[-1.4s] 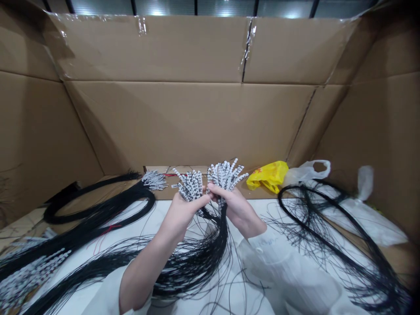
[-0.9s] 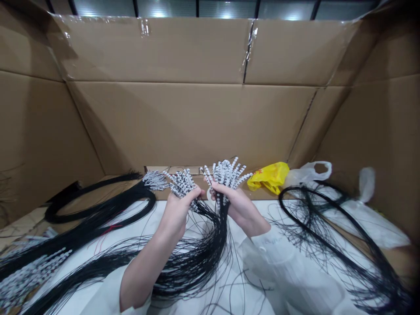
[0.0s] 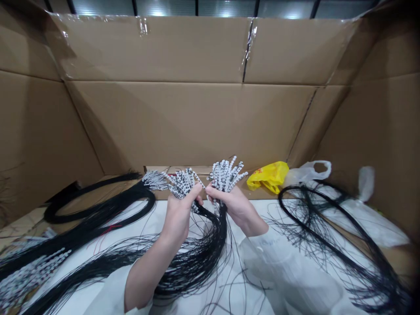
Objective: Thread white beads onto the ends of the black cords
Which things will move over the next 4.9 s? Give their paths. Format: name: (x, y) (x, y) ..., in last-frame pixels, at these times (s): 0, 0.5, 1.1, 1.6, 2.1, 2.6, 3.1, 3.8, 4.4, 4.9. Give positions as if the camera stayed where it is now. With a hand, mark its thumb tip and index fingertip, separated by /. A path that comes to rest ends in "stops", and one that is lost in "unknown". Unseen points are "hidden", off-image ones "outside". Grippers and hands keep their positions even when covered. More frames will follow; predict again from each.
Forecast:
left hand: (201, 186)/(199, 195) (196, 186)/(199, 193) (199, 187)/(198, 187) (208, 189)/(207, 187) (197, 187)/(196, 193) (202, 186)/(199, 200) (195, 184)/(196, 189) (194, 186)/(194, 189) (202, 186)/(203, 184) (199, 189)/(199, 194)
right hand: (207, 188)/(208, 191) (209, 186)/(210, 186) (209, 186)/(206, 182) (204, 193)/(205, 194) (212, 183)/(207, 190) (204, 194)/(204, 198) (213, 182)/(209, 193) (209, 187)/(205, 188) (201, 198)/(208, 198) (208, 187)/(207, 190)

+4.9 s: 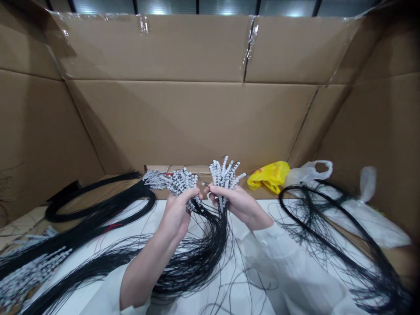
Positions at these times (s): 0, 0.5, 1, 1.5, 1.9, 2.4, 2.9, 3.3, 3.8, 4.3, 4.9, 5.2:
left hand: (199, 188)/(200, 193) (204, 186)/(202, 195) (197, 186)/(197, 186) (198, 186)/(196, 184) (205, 189)/(203, 196) (202, 191)/(202, 191) (202, 183)/(202, 189) (197, 187)/(197, 187) (203, 184)/(202, 184) (196, 186)/(196, 187) (199, 185)/(194, 185) (198, 187)/(192, 184)
right hand: (209, 186)/(208, 189) (206, 189)/(204, 194) (206, 207)/(209, 195) (203, 206)/(203, 199) (209, 186)/(209, 185) (216, 179)/(211, 179) (207, 186)/(208, 188) (212, 181)/(211, 182) (200, 198)/(203, 194) (210, 184)/(213, 188) (203, 192)/(206, 195) (209, 183)/(203, 185)

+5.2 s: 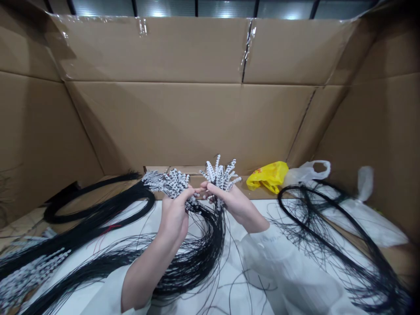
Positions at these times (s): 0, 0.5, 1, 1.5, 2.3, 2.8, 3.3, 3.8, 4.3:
right hand: (208, 183)/(202, 186) (202, 192)/(202, 195) (208, 186)/(207, 181) (201, 196)/(206, 200) (205, 188)/(200, 194) (203, 191)/(202, 198) (204, 189)/(206, 196) (202, 191)/(204, 196) (202, 192)/(205, 198)

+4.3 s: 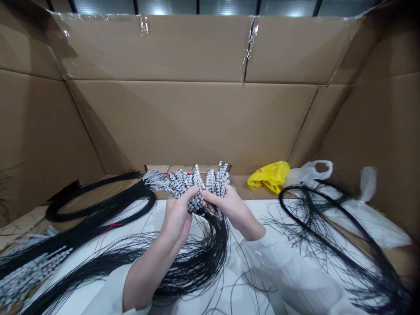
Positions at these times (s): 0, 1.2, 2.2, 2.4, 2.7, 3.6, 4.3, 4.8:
left hand: (198, 186)/(193, 181) (202, 186)/(198, 178) (201, 187)/(199, 183) (200, 186)/(192, 176) (205, 187)/(201, 178) (204, 188)/(198, 176) (197, 185)/(188, 173) (203, 187)/(197, 176)
right hand: (202, 192)/(206, 198) (200, 197)/(201, 190) (206, 195)/(203, 193) (207, 194)/(203, 192) (204, 196)/(208, 199) (204, 194)/(204, 189) (205, 192)/(204, 182) (202, 190)/(206, 192)

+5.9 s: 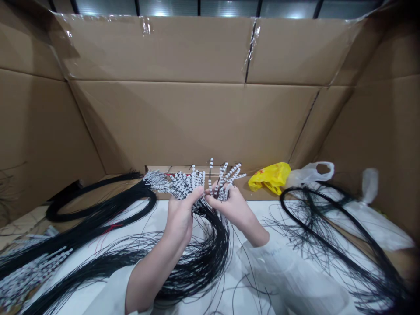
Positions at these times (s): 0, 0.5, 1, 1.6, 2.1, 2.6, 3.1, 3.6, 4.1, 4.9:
left hand: (204, 187)/(198, 181) (199, 188)/(192, 182) (199, 189)/(189, 181) (204, 189)/(203, 187) (205, 189)/(199, 180) (204, 188)/(201, 183) (199, 188)/(189, 176) (200, 188)/(190, 177) (201, 188)/(194, 178) (200, 188)/(194, 183)

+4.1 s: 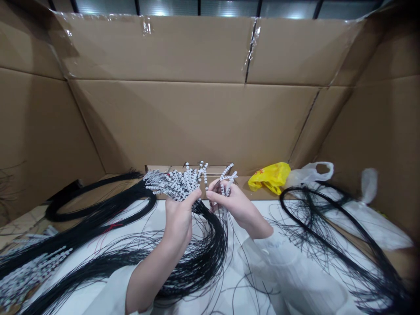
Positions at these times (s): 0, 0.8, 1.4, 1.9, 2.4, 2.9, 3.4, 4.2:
bundle of black cords with white beads: (215, 241) (215, 242) (217, 243) (217, 243) (217, 243) (218, 245) (221, 246) (215, 252)
left hand: (202, 188)/(194, 178) (200, 187)/(194, 183) (209, 191)/(201, 180) (208, 190)/(200, 178) (206, 190)/(200, 190) (204, 192)/(199, 194) (213, 194)/(208, 184) (205, 192)/(198, 183)
right hand: (206, 192)/(210, 192) (206, 195)/(202, 192) (209, 199)/(209, 197) (207, 196)/(206, 195) (212, 206)/(202, 198) (218, 190)/(216, 188) (212, 190)/(214, 187) (223, 194)/(219, 198)

